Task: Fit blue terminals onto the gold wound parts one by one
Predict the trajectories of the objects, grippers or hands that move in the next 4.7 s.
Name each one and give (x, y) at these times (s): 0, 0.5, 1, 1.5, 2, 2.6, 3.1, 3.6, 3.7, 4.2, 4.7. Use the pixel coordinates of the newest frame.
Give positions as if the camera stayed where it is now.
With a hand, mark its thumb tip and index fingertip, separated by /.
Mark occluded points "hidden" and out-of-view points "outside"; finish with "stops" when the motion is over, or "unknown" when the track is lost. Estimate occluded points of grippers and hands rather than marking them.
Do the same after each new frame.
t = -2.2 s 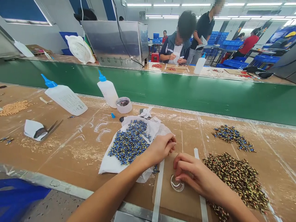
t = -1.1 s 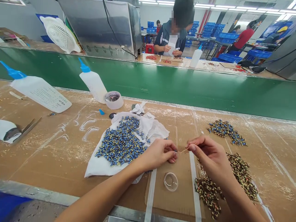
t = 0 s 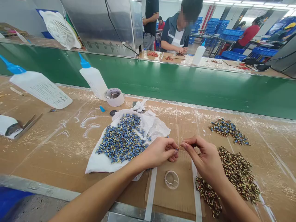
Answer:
thin wooden glue stick: (180, 146) (180, 147) (185, 151) (173, 178) stops
small blue terminal: (178, 150) (178, 149) (178, 151) (175, 149) (177, 147) (177, 148) (177, 146) (177, 142) (177, 142) (177, 142) (175, 146)
gold wound part: hidden hidden hidden hidden hidden (205, 138) (200, 135) (183, 139) (182, 139) (179, 140) (178, 144)
left hand: (179, 153)/(180, 154) (178, 153)/(180, 155) (179, 153)/(181, 155) (176, 151)/(181, 152) (177, 147)/(178, 148) (178, 149)/(179, 149) (177, 147)/(179, 147) (177, 145)/(180, 145) (177, 144)/(180, 145) (176, 143)/(177, 147) (172, 145)/(173, 149)
right hand: (184, 145)/(184, 147) (184, 146)/(183, 149) (190, 149)/(190, 152) (174, 175)/(173, 180) (210, 141)/(206, 143) (208, 139)/(206, 141) (203, 135)/(199, 138) (184, 140)/(181, 140) (183, 140)/(181, 140) (181, 142)/(179, 142) (179, 146)/(179, 149)

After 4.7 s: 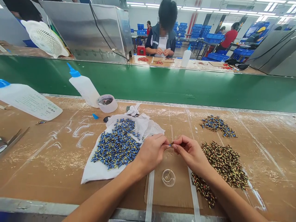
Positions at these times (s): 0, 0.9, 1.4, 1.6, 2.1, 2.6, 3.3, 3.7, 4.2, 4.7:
left hand: (167, 145)/(168, 149) (168, 143)/(169, 147) (167, 143)/(164, 150) (167, 145)/(164, 151) (165, 147)/(167, 153) (166, 147)/(167, 152) (162, 137)/(165, 139) (160, 137)/(163, 139) (159, 135)/(163, 137) (162, 143)/(166, 145)
right hand: (173, 145)/(174, 148) (172, 143)/(172, 145) (171, 141)/(170, 140) (170, 142)/(169, 144) (169, 146)/(170, 151) (169, 144)/(170, 149) (219, 119)/(218, 122) (227, 118)/(230, 116) (209, 119)/(207, 114) (171, 176)/(166, 174)

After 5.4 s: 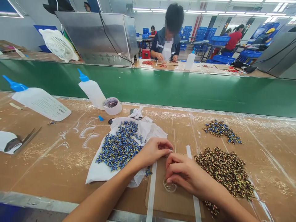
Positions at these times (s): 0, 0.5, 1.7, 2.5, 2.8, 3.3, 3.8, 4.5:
thin wooden glue stick: (170, 183) (179, 159) (177, 150) (170, 181) (169, 179) stops
right hand: (168, 179)/(169, 184) (182, 153)/(181, 158) (180, 148)/(180, 151) (172, 180)/(172, 185) (182, 161)/(177, 159) (211, 148)/(210, 149) (206, 141)/(204, 142) (200, 138)/(198, 140)

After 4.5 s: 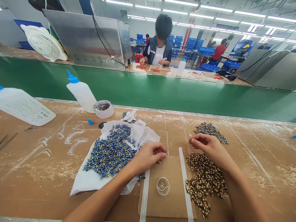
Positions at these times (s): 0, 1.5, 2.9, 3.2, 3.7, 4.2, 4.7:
small blue terminal: (166, 154) (164, 152) (164, 151) (165, 153) (165, 154) (186, 133) hidden
gold wound part: (190, 141) (167, 151) (166, 150) (167, 152) (166, 153) (188, 132) (216, 129)
left hand: (167, 156)/(167, 156) (161, 152)/(163, 157) (164, 152)/(163, 158) (164, 153)/(164, 160) (162, 155)/(163, 162) (151, 149)/(152, 148) (139, 146)/(140, 148)
right hand: (192, 140)/(190, 142) (168, 153)/(167, 157) (168, 149)/(167, 152) (167, 152)/(167, 157) (167, 154)/(168, 159) (188, 136)/(188, 137) (218, 125)/(215, 127)

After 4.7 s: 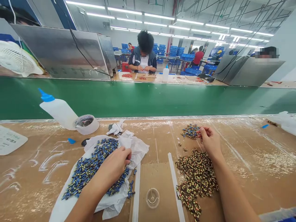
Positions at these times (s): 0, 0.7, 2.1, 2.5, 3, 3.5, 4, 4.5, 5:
thin wooden glue stick: (152, 195) (152, 195) (158, 187) (161, 162) (160, 164) (160, 164) (156, 202) (154, 197) (154, 197)
small blue terminal: hidden (144, 155) (156, 169) (157, 168) (157, 169) (157, 170) (156, 169) (155, 167) (155, 166)
left hand: (127, 160)/(129, 163) (143, 155)/(145, 154) (157, 170)/(158, 168) (160, 173)/(159, 170) (158, 173)/(159, 171) (158, 173)/(159, 171) (156, 172)/(158, 171) (156, 168)/(156, 168) (156, 168)/(156, 167)
right hand: (200, 127)/(199, 129) (162, 161)/(162, 167) (156, 179)/(157, 184) (163, 158)/(163, 158) (162, 160)/(161, 161) (159, 163)/(159, 165) (155, 197)/(156, 201) (184, 141)/(180, 139) (177, 146)/(175, 145)

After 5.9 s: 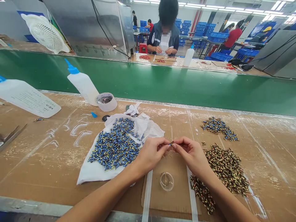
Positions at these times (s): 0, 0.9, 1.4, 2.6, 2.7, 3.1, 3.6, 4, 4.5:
small blue terminal: (170, 145) (168, 149) (168, 145) (169, 145) (181, 133) hidden hidden hidden hidden
gold wound part: (172, 143) (170, 148) (171, 144) (171, 144) (184, 132) (224, 124) (220, 124) (217, 123) hidden
small blue terminal: hidden hidden hidden hidden hidden hidden hidden (143, 127) (161, 145)
left hand: (170, 146)/(173, 148) (165, 150)/(166, 154) (168, 146)/(167, 151) (163, 145)/(165, 149) (155, 138)/(155, 141) (143, 136)/(142, 136) (140, 135)/(142, 137) (143, 129)/(144, 132) (161, 145)/(162, 145)
right hand: (173, 145)/(172, 146) (171, 151)/(173, 154) (171, 145)/(171, 146) (175, 144)/(174, 147) (186, 135)/(185, 137) (224, 121)/(223, 120) (222, 121)/(217, 123) (218, 122)/(213, 123) (176, 147)/(173, 153)

